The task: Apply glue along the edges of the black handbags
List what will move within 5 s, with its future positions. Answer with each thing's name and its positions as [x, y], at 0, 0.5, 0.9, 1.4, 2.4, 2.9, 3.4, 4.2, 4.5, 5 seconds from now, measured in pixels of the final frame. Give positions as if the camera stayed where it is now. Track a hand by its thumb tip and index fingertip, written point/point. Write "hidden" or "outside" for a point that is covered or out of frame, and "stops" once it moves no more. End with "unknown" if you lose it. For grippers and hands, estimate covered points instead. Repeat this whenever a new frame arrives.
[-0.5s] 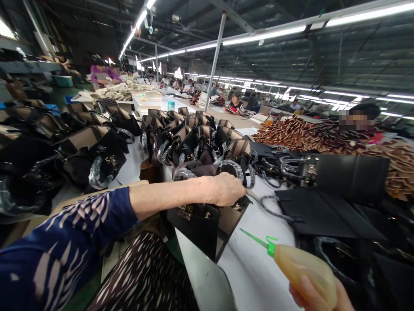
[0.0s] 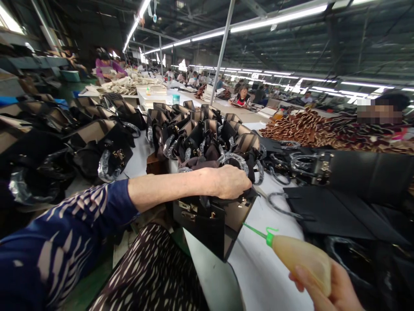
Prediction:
glue squeeze bottle with green nozzle: hidden hidden [290, 251] [286, 244] [278, 233] [276, 234] [280, 234] [282, 246] [287, 250] [282, 251]
black handbag with plastic-wrapped handles: [212, 216] [219, 203] [220, 204] [205, 216] [206, 218] [206, 218] [207, 221] [205, 225] [204, 230] [202, 231]
left hand: [239, 189]/[240, 191] [245, 191]/[253, 193] [251, 202]/[256, 199] [228, 189]/[236, 190] [228, 196]/[231, 189] [225, 197]/[230, 190] [226, 198]/[229, 193] [219, 197]/[228, 196] [226, 204]/[232, 200] [224, 205]/[230, 202]

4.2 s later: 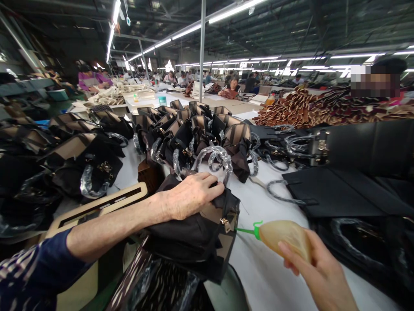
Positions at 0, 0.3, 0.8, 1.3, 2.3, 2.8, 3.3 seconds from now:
glue squeeze bottle with green nozzle: [283, 240] [289, 243] [284, 245] [283, 248] [286, 250] [287, 257] [288, 262]
black handbag with plastic-wrapped handles: [195, 231] [195, 236] [193, 238] [192, 240] [190, 254] [190, 257] [189, 258]
left hand: [209, 198]/[218, 194] [216, 203]/[223, 198] [215, 205]/[221, 200] [214, 206]/[221, 201] [208, 222]/[218, 211] stops
right hand: [281, 236]/[286, 234] [287, 240]/[293, 240] [282, 241]/[289, 238] [282, 248]/[287, 242] [286, 244]/[290, 246] [286, 256]/[291, 251] [283, 255]/[289, 253]

